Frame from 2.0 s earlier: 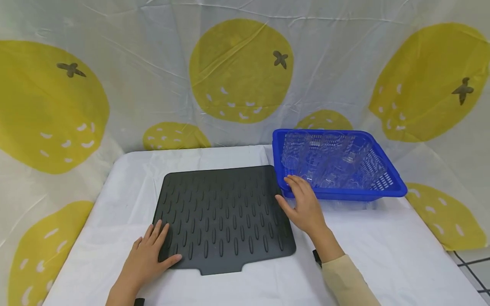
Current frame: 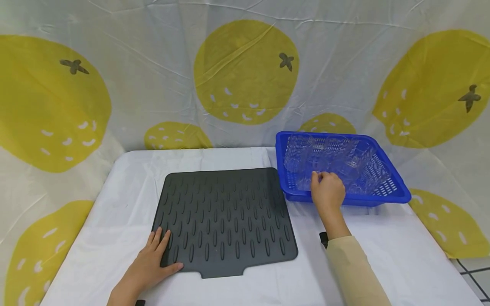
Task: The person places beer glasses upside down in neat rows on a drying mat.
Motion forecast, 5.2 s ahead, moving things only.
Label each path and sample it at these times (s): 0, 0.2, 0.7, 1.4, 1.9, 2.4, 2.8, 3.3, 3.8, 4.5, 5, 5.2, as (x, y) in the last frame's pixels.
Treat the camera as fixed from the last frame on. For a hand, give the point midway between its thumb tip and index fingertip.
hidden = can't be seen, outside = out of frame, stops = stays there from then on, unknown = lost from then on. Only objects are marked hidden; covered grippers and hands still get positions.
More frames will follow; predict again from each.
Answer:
clear glass beer mug: (310, 168) (309, 166) (309, 156) (296, 150) (283, 152) (268, 158) (257, 163) (243, 168) (234, 174) (226, 177) stops
right hand: (322, 177) (323, 174) (325, 164) (315, 159) (303, 162) (288, 167) (277, 170) (263, 176) (255, 180) (246, 182) stops

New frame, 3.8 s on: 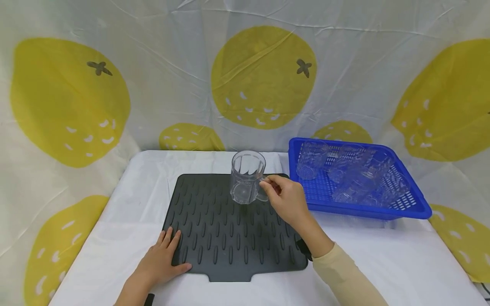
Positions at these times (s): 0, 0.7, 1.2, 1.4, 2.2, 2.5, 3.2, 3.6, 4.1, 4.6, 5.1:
clear glass beer mug: (247, 178) (238, 181) (237, 181) (237, 181) (232, 186) (231, 187) (224, 195) (224, 197) (220, 199) (219, 203) (218, 203)
left hand: (190, 251) (192, 224) (218, 190) (224, 188) (236, 194) (235, 194) (226, 191) (227, 191) (224, 192) (215, 186) (212, 184)
right hand: (267, 185) (258, 187) (257, 188) (257, 189) (255, 193) (254, 196) (260, 188) (255, 192) (249, 196) (251, 196) (247, 194)

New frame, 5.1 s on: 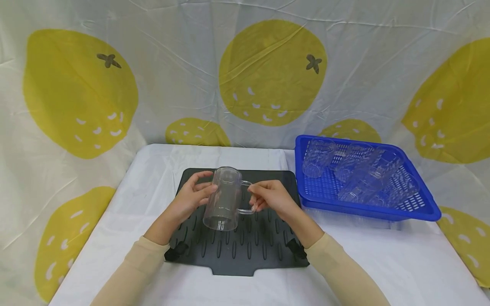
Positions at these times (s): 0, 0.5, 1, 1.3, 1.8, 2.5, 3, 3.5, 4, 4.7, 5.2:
clear glass beer mug: (224, 199) (216, 195) (203, 183) (199, 177) (196, 171) (193, 170) stops
left hand: (218, 180) (209, 178) (199, 172) (196, 169) (194, 164) (191, 162) (192, 162) (183, 180) (193, 227) (194, 252) (193, 256)
right hand: (253, 191) (241, 182) (230, 177) (225, 174) (220, 170) (215, 170) (215, 167) (225, 168) (243, 169) (276, 172) (332, 177)

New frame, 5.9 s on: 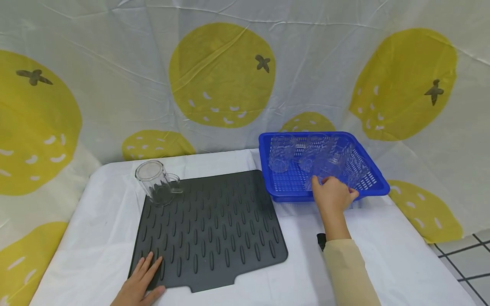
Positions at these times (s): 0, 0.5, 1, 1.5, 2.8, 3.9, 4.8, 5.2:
clear glass beer mug: (322, 171) (321, 170) (316, 168) (317, 162) (288, 154) (245, 175) (222, 190) (218, 193)
right hand: (325, 182) (324, 184) (332, 178) (335, 169) (311, 156) (268, 176) (245, 187) (241, 190)

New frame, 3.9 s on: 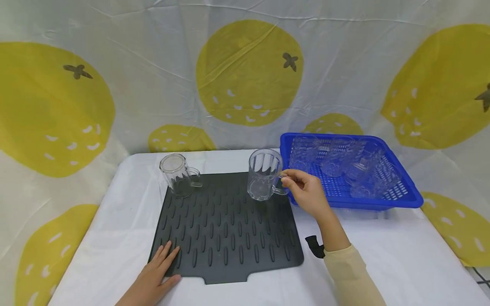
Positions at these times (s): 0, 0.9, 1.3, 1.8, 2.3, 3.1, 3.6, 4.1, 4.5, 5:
clear glass beer mug: (264, 174) (241, 187) (237, 190) (234, 192) (231, 197) (226, 205) (224, 205) (222, 202) stops
left hand: (186, 264) (185, 263) (189, 250) (218, 197) (230, 200) (229, 192) (222, 186) (219, 184) stops
right hand: (287, 177) (263, 186) (259, 189) (257, 190) (252, 196) (250, 205) (247, 211) (245, 215) (250, 208) (253, 186)

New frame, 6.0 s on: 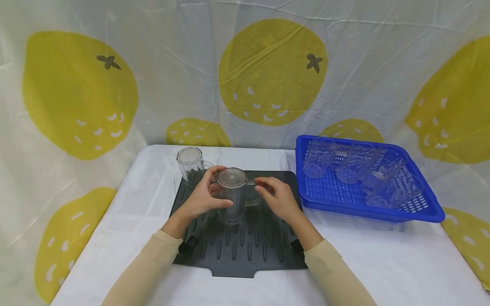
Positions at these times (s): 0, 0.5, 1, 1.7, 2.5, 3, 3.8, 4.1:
clear glass beer mug: (232, 196) (233, 189) (234, 177) (231, 173) stops
left hand: (234, 184) (235, 179) (236, 168) (233, 165) (233, 164) (235, 165) (219, 176) (207, 203)
right hand: (260, 184) (260, 180) (260, 172) (255, 169) (255, 168) (257, 169) (259, 169) (264, 169)

